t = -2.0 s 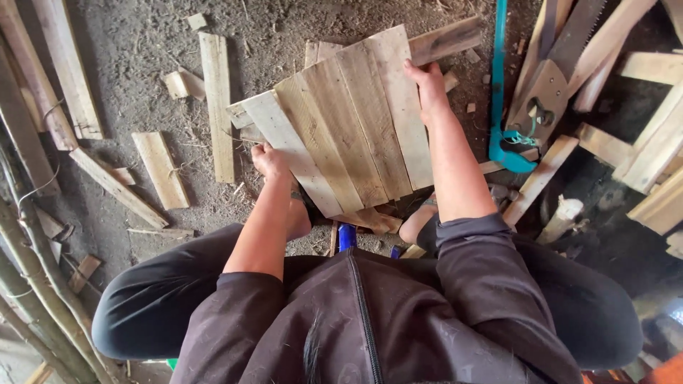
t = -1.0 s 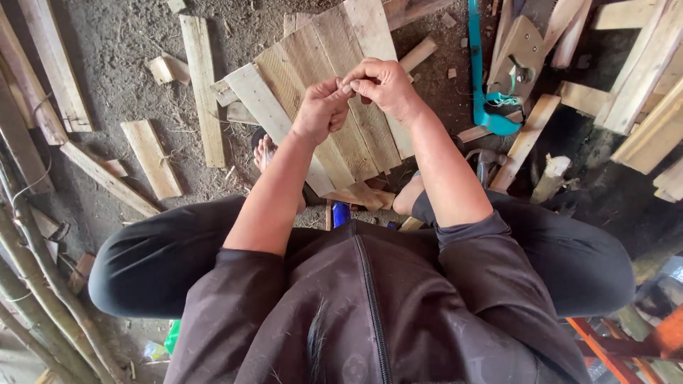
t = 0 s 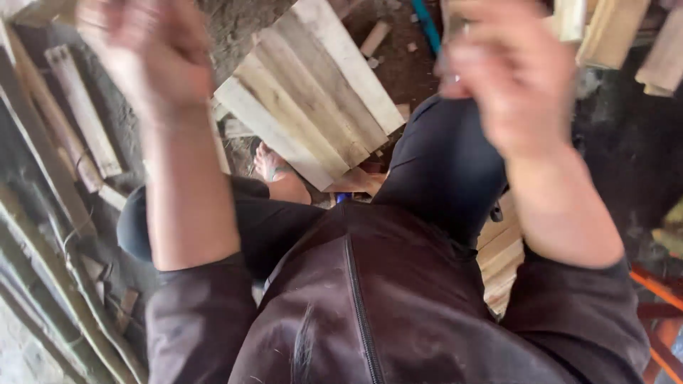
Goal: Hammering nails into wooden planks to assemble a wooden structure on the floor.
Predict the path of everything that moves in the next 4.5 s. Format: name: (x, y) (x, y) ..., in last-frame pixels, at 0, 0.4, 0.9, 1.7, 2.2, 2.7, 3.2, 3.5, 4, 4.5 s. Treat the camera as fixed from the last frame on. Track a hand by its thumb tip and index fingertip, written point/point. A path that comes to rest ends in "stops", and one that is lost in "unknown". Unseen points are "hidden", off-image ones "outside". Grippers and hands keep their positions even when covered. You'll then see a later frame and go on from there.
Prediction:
wooden plank panel: (312, 98) (312, 98) (312, 98) (310, 85) (311, 83) (314, 89) (295, 69) stops
claw hammer: (481, 124) (481, 124) (481, 124) (481, 124) (481, 124) (481, 124) (481, 124) (481, 124) (479, 67) outside
left hand: outside/(134, 3) (102, 113)/(124, 135) (255, 134)/(256, 133) (231, 120)/(234, 115) (232, 110)/(235, 104) (221, 112)/(227, 110) (164, 46)/(158, 40) (104, 20)/(111, 10) (231, 33)/(232, 40) (292, 25)/(292, 25)
right hand: (462, 52)/(463, 10) (533, 101)/(533, 99) (443, 47)/(449, 36) (369, 46)/(372, 20) (367, 44)/(365, 15) (373, 48)/(371, 15) (543, 66)/(543, 62) (462, 133)/(462, 129) (486, 131)/(497, 125) (462, 17)/outside

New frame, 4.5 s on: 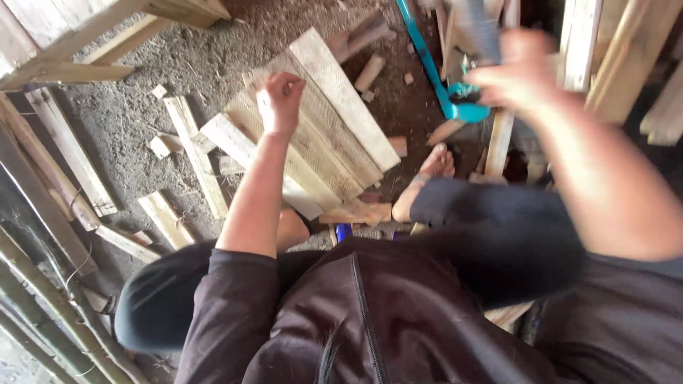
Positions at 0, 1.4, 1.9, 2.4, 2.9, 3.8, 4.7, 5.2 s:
wooden plank panel: (309, 133) (309, 133) (309, 133) (309, 133) (309, 133) (289, 125) stops
claw hammer: (482, 32) (364, 73) (355, 90) (354, 90) (356, 78) (353, 83) (355, 78) (348, 86)
left hand: (302, 85)/(302, 85) (308, 58)/(309, 62) (308, 58)/(308, 62) (308, 57)/(308, 63) (308, 58)/(307, 64) (309, 56)/(307, 60) (312, 59)/(307, 64) (309, 63)/(307, 64)
right hand: (474, 84)/(485, 65) (350, 98)/(358, 90) (352, 117)/(354, 108) (349, 116)/(351, 106) (349, 92)/(353, 98) (346, 95)/(353, 102) (349, 90)/(353, 98) (343, 99)/(350, 105)

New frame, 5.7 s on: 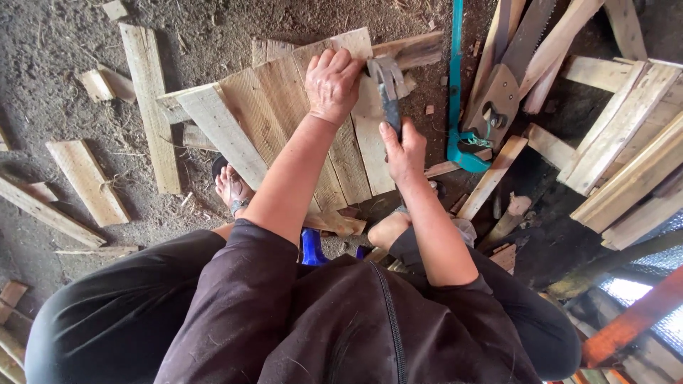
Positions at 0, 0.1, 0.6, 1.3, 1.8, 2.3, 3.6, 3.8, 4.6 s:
claw hammer: (391, 109) (396, 104) (396, 101) (410, 81) (441, 76) (437, 116) (438, 135) stops
left hand: (363, 62)/(360, 58) (363, 61)/(358, 59) (358, 61)/(356, 61) (366, 60)/(357, 60) (343, 59)/(358, 52) (338, 50)/(354, 43) (329, 25)/(346, 13) (326, 16)/(339, 30) (324, 37)/(321, 23)
right hand: (384, 125)/(388, 131) (388, 124)/(390, 129) (390, 120)/(388, 126) (389, 108)/(398, 104) (422, 99)/(436, 97) (444, 130)/(455, 120) (391, 61)/(377, 47) (393, 64)/(389, 51) (412, 75)/(413, 71)

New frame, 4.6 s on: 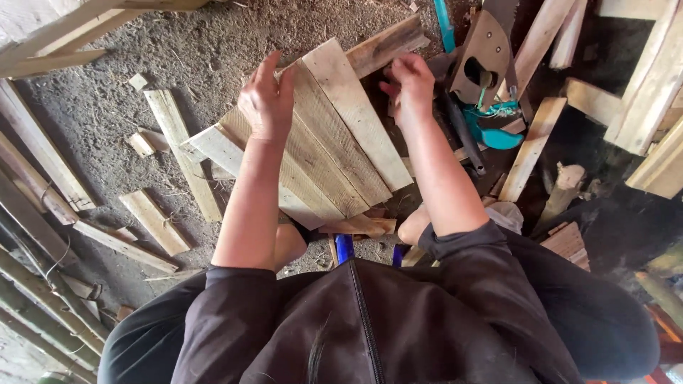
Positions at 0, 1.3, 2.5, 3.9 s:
claw hammer: (457, 119) (457, 119) (457, 119) (421, 90)
left hand: (289, 63)/(281, 52) (307, 72)/(319, 49) (330, 63)/(329, 71) (324, 67)/(327, 80)
right hand: (397, 64)/(397, 59) (345, 68)/(348, 68) (362, 67)/(357, 54) (412, 119)/(423, 112)

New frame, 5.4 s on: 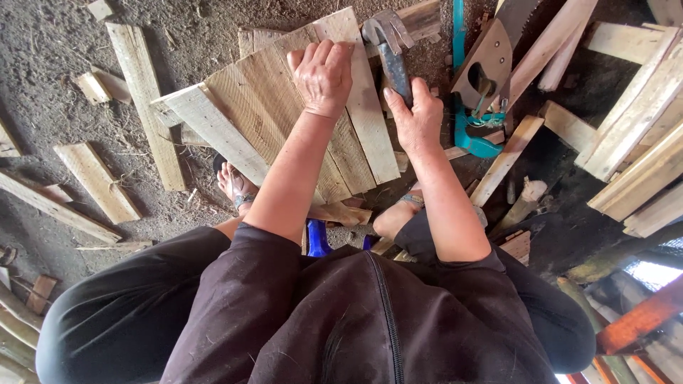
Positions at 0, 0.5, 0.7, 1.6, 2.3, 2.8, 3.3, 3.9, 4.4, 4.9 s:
claw hammer: (394, 66) (384, 86) (386, 85) (379, 83) (383, 82) (379, 80) (379, 85) (379, 81) (377, 85) (398, 80)
left hand: (350, 42)/(344, 49) (347, 47)/(344, 48) (346, 46)/(344, 49) (344, 49)/(341, 51) (345, 49)/(341, 54) (344, 51)/(342, 52) (348, 49)/(342, 50) (346, 49)/(342, 50) (345, 47)/(340, 51) (348, 56)/(335, 12)
right hand: (388, 91)/(401, 97) (379, 112)/(392, 113) (379, 110)/(391, 108) (375, 110)/(388, 102) (377, 107)/(387, 99) (375, 108)/(386, 105) (375, 108)/(387, 103) (376, 110)/(387, 101) (376, 109)/(386, 99) (389, 113)/(398, 107)

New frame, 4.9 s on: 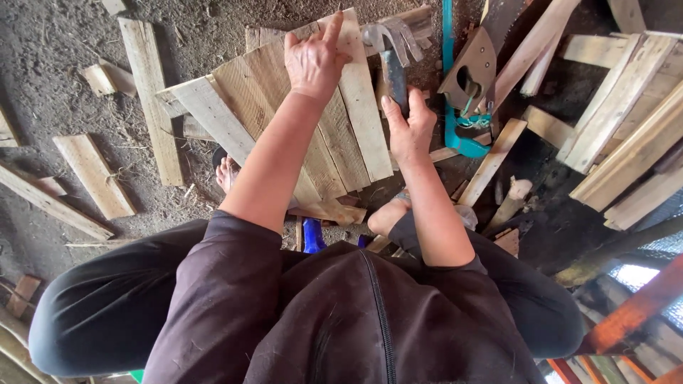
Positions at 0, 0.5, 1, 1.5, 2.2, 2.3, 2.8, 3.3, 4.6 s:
claw hammer: (394, 69) (388, 73) (373, 80) (379, 77) (375, 86) (369, 80) (382, 83) (378, 85) (369, 90)
left hand: (346, 53)/(336, 11) (346, 53)/(327, 0) (339, 50)/(325, 7) (343, 52)/(325, 12) (339, 55)/(320, 2) (340, 53)/(322, 9) (338, 54)/(320, 4) (333, 57)/(323, 1) (327, 54)/(320, 11)
right hand: (385, 101)/(393, 96) (379, 102)/(391, 91) (370, 102)/(384, 96) (373, 104)/(385, 94) (368, 109)/(379, 97) (367, 107)/(377, 99) (374, 104)/(384, 96) (372, 112)/(384, 106) (365, 115)/(373, 106)

